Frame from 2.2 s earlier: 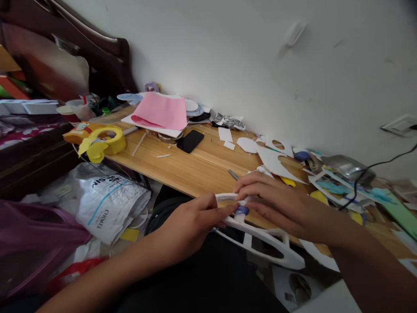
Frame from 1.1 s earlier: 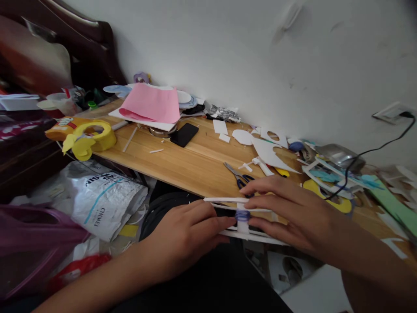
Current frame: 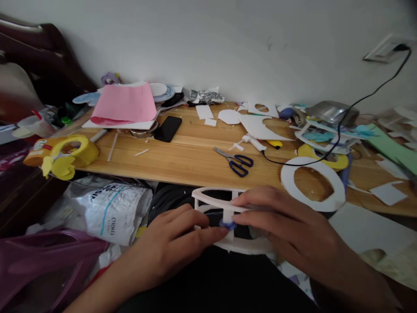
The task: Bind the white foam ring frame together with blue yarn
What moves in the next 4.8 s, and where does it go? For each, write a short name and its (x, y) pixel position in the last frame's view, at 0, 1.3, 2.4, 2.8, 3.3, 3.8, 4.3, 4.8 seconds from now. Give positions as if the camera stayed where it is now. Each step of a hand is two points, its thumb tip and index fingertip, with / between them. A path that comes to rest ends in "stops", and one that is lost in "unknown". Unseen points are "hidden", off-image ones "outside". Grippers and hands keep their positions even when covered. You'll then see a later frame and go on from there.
white foam ring frame: (235, 222) (231, 213) (226, 199) (226, 196) (227, 198) (229, 202) (226, 205) (227, 208)
blue yarn: (228, 225) (220, 206) (213, 183) (215, 187) (215, 192) (220, 200) (217, 203) (218, 204)
left hand: (202, 241)/(227, 232) (209, 208)/(216, 209) (207, 187)/(210, 187) (202, 192)/(208, 194) (205, 196)/(209, 195) (205, 206)/(217, 207) (202, 210)/(213, 209) (203, 210)/(210, 210)
right hand: (258, 222)/(234, 223) (233, 206)/(219, 205) (221, 180)/(217, 182) (223, 181)/(222, 181) (235, 182)/(233, 182) (231, 193)/(224, 191) (231, 193)/(221, 197) (232, 194)/(228, 199)

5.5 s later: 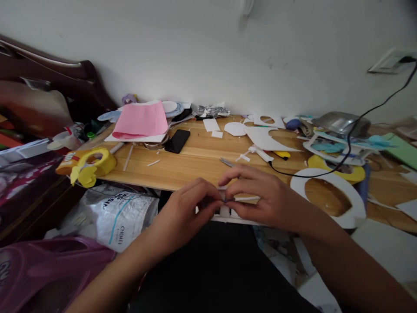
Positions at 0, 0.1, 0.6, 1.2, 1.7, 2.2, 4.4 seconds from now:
white foam ring frame: (231, 208) (231, 208) (228, 208) (228, 202) (228, 202) (229, 204) (223, 211)
blue yarn: (224, 202) (223, 202) (220, 197) (219, 193) (217, 193) (219, 198) hidden
left hand: (216, 203)/(218, 203) (214, 200)/(215, 198) (214, 198)/(219, 199) (211, 195)/(217, 196) (210, 195)/(212, 196) (212, 202)/(216, 203) (208, 198)/(210, 201)
right hand: (229, 205)/(228, 205) (230, 204)/(231, 205) (225, 194)/(224, 194) (228, 189)/(222, 191) (228, 185)/(225, 186) (228, 194)/(222, 194) (224, 204)/(224, 199)

